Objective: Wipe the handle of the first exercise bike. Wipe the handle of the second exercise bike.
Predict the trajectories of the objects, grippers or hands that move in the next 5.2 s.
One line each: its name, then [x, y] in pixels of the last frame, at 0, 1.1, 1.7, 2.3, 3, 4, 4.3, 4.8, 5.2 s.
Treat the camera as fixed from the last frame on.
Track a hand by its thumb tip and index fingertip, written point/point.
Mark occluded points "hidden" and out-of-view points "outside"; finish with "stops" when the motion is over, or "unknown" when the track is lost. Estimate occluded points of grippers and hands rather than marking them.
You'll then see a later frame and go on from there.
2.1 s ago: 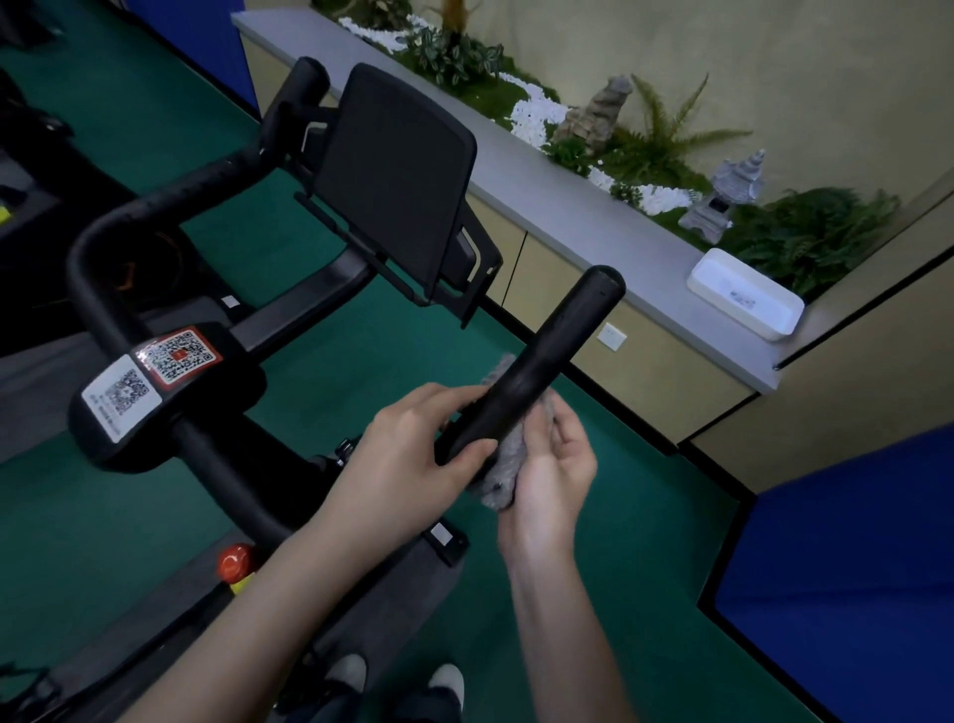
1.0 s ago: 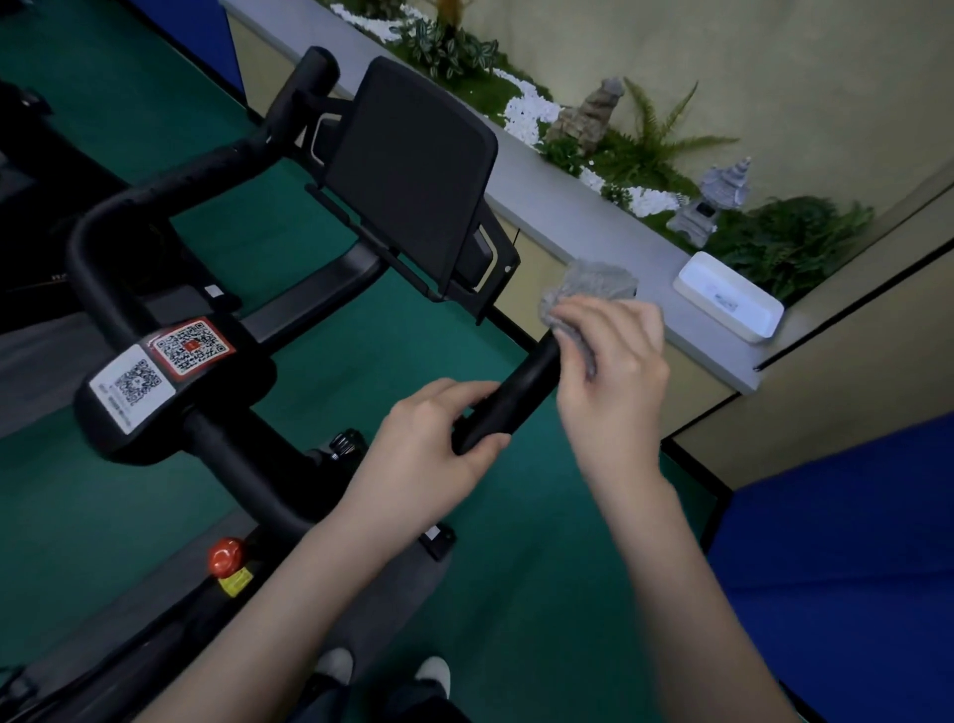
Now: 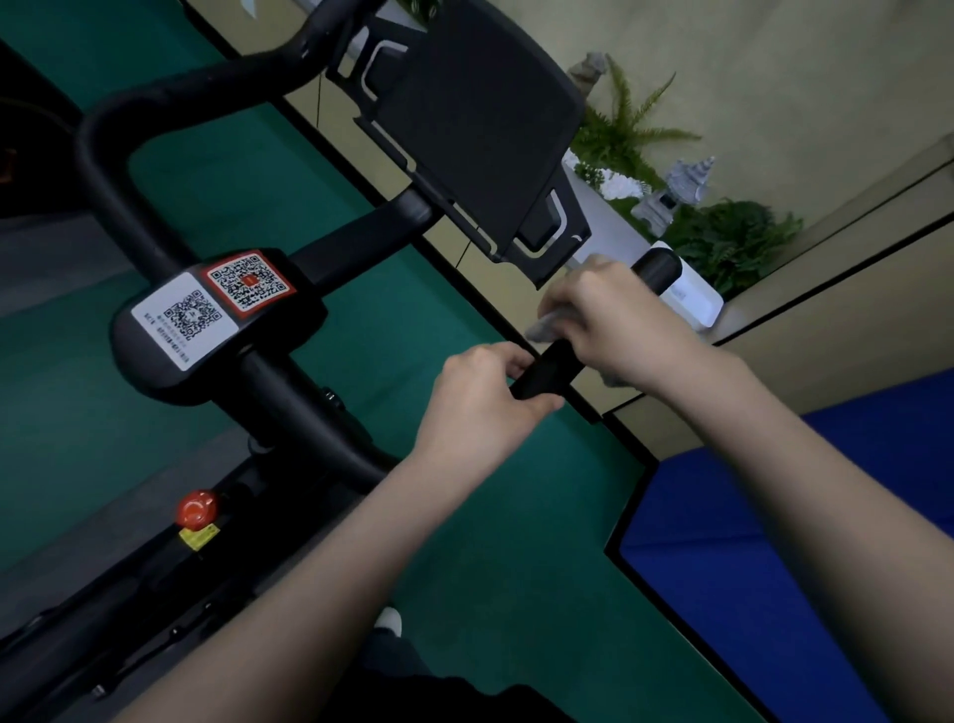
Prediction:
grey cleaning cloth: [563, 316] [662, 243] [625, 337] [588, 403] [669, 541] outside [843, 717] [813, 508] [791, 420]
left hand: [562, 392]/[539, 362] [590, 354]/[584, 310] [588, 355]/[587, 309] [578, 351]/[575, 313] [651, 465]/[652, 427] [687, 676]/[668, 621] [700, 605]/[681, 557] [712, 455]/[693, 420] [700, 387]/[676, 359]
right hand: [547, 312]/[543, 320] [656, 220]/[636, 225] [646, 299]/[648, 289] [590, 369]/[592, 364] [683, 524]/[682, 511] outside [853, 706]/[851, 695] [818, 497]/[815, 489] [790, 410]/[790, 403]

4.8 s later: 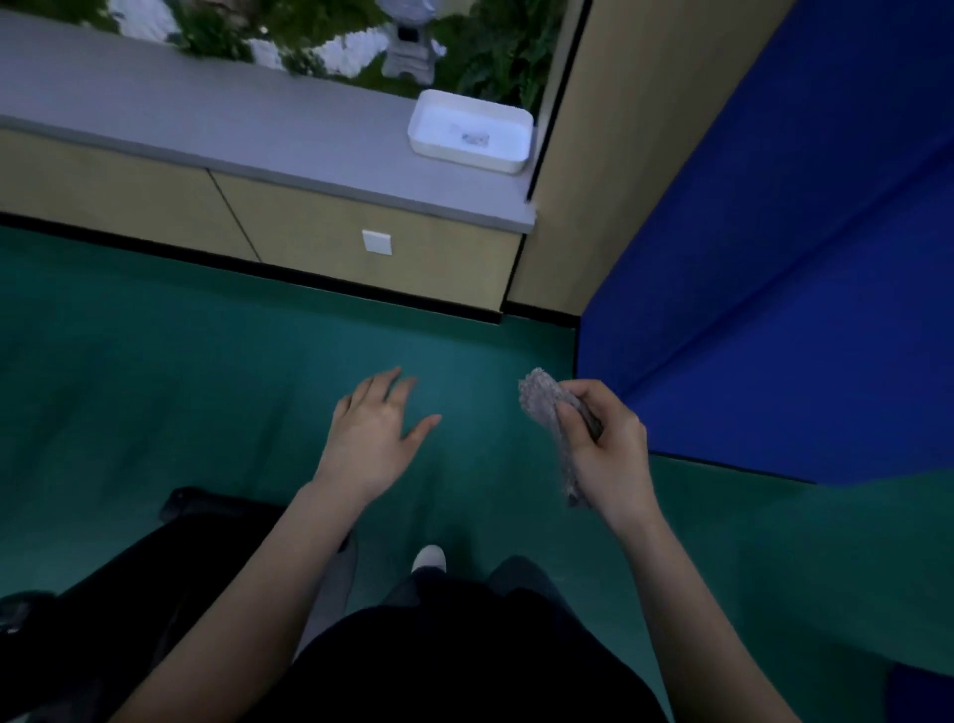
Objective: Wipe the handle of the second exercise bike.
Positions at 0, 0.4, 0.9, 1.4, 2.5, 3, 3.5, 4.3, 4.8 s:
grey cleaning cloth: [558, 423] [522, 295] [519, 197] [392, 136] [86, 16] outside outside outside outside
left hand: [435, 413]/[410, 372] [399, 323]/[365, 299] [413, 250]/[374, 238] [300, 185]/[268, 183] [20, 100]/outside outside outside outside outside
right hand: [562, 403]/[549, 397] [518, 282]/[509, 275] [511, 186]/[505, 173] [385, 120]/[374, 117] [73, 11]/[56, 3] outside outside outside outside

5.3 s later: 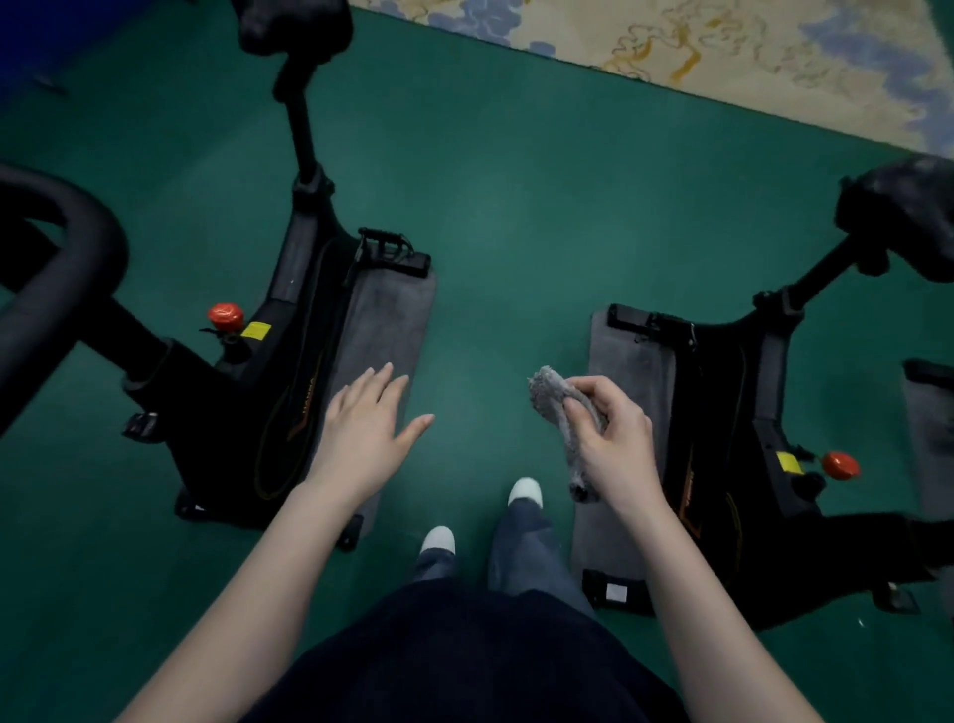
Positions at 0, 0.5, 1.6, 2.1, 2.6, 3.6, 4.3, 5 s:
grey cleaning cloth: [563, 420] [577, 243] [351, 87] [202, 47] [38, 22] outside outside outside
left hand: [428, 409]/[402, 366] [468, 280]/[424, 253] [309, 196]/[260, 209] [245, 216]/[202, 263] [215, 247]/[182, 326] outside outside outside
right hand: [566, 401]/[556, 391] [574, 231]/[567, 222] [340, 81]/[328, 73] [185, 53]/[178, 45] [15, 26]/[3, 13] outside outside outside

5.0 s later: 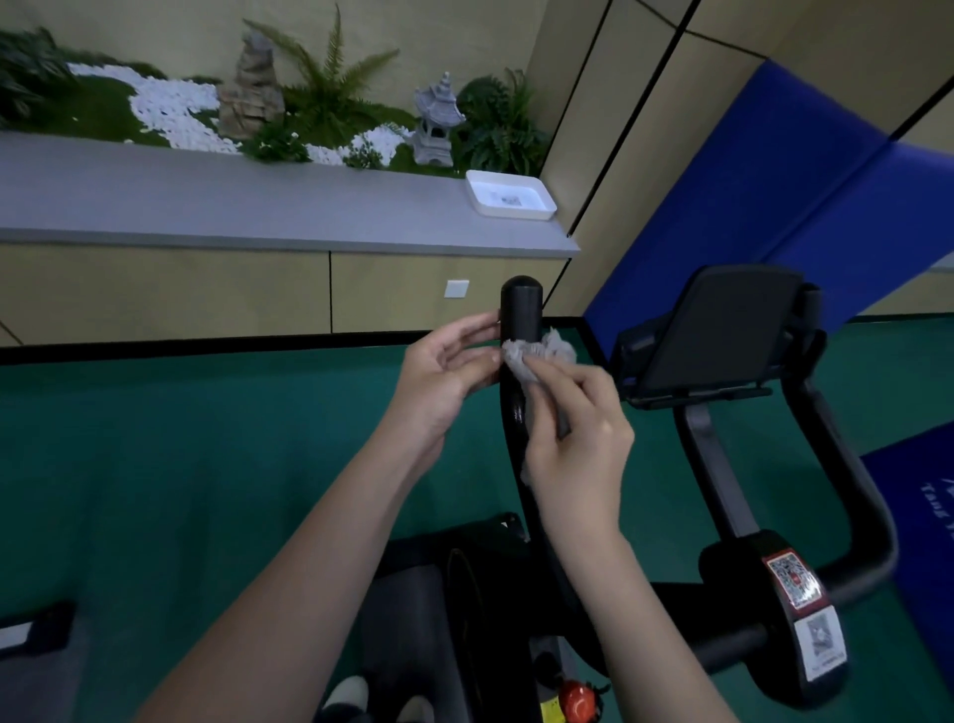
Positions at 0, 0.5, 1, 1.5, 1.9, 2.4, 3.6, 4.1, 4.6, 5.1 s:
grey cleaning cloth: [540, 367] [544, 303] [545, 355] [545, 409] [539, 367] [489, 268] [477, 351] [536, 284] [558, 420] [559, 425]
left hand: [500, 357]/[500, 314] [503, 359]/[502, 316] [503, 359]/[502, 319] [506, 354]/[504, 314] [501, 359]/[501, 331] [509, 376]/[509, 355] [521, 393]/[513, 382] [486, 342]/[486, 303] [536, 311]/[541, 288] [538, 311]/[542, 294]
right hand: [541, 382]/[532, 354] [560, 289]/[532, 278] [553, 324]/[529, 308] [554, 370]/[526, 353] [555, 336]/[541, 313] [509, 273]/[485, 257] [483, 333]/[471, 341] [574, 320]/[546, 279] [575, 409]/[558, 390] [563, 416]/[561, 395]

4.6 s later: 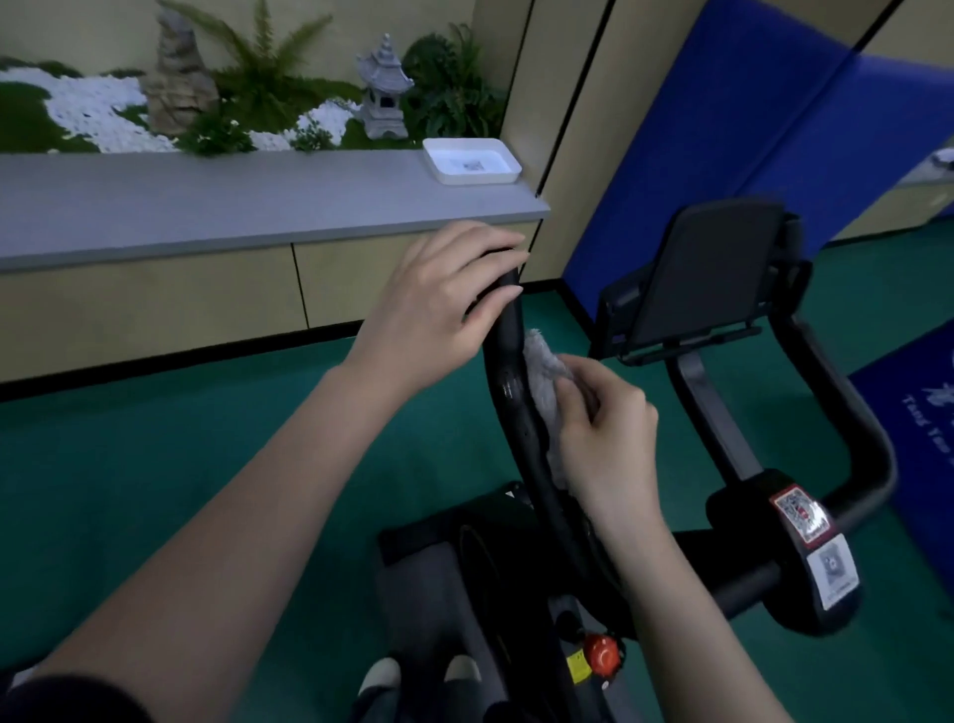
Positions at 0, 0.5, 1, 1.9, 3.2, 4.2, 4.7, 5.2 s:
grey cleaning cloth: [549, 391] [549, 396] [517, 372] [557, 413] [560, 417] [585, 475] [471, 509] [456, 465]
left hand: [510, 279]/[513, 254] [513, 279]/[515, 260] [514, 281]/[514, 258] [527, 315]/[521, 310] [542, 327]/[517, 334] [538, 316]/[516, 327] stops
right hand: [565, 377]/[544, 359] [553, 386]/[548, 364] [507, 380]/[496, 363] [554, 394]/[537, 386] [556, 402]/[540, 391] [554, 491]/[571, 471] [508, 506]/[502, 500] [477, 450]/[491, 448]

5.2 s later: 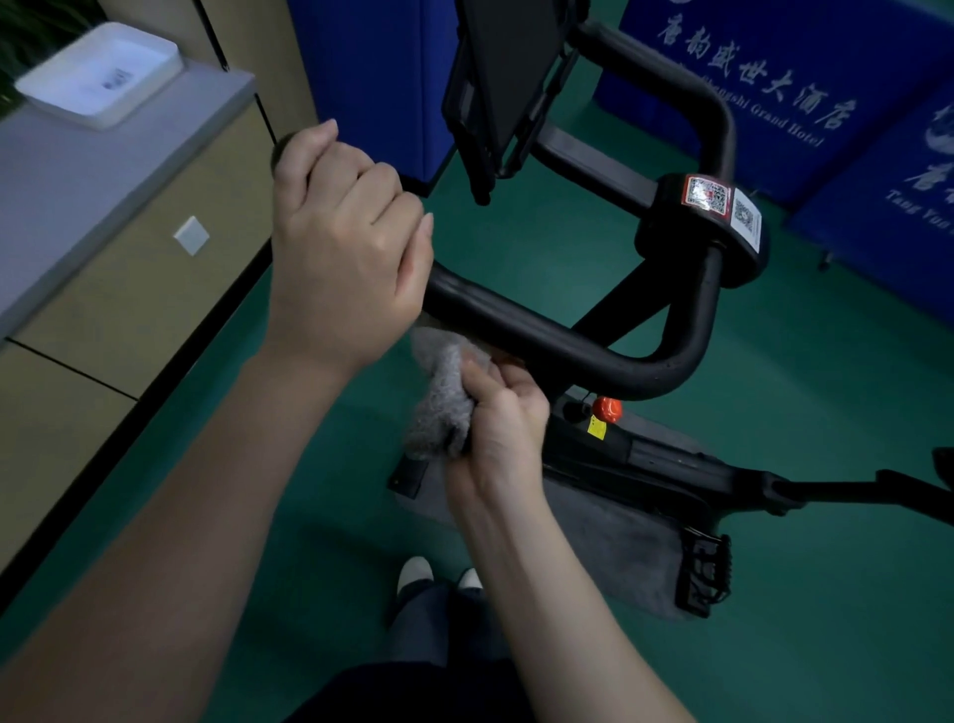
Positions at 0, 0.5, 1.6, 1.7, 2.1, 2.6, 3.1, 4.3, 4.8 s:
grey cleaning cloth: [446, 392] [490, 410] [669, 333] [647, 331] [577, 309] [588, 329] [641, 346] [682, 322] [681, 325]
left hand: [406, 191]/[385, 218] [436, 204]/[416, 216] [511, 275]/[491, 294] [513, 275]/[490, 293] [510, 273]/[490, 294] [510, 272]/[489, 293] [508, 269]/[490, 296] [572, 306]/[557, 315] [584, 314]/[567, 326]
right hand: [450, 364]/[461, 351] [499, 372]/[511, 361] [664, 360]/[669, 329] [641, 350]/[647, 323] [563, 317]/[557, 301] [552, 297]/[543, 297] [628, 321]/[610, 324] [694, 348]/[678, 333] [690, 353]/[678, 340]

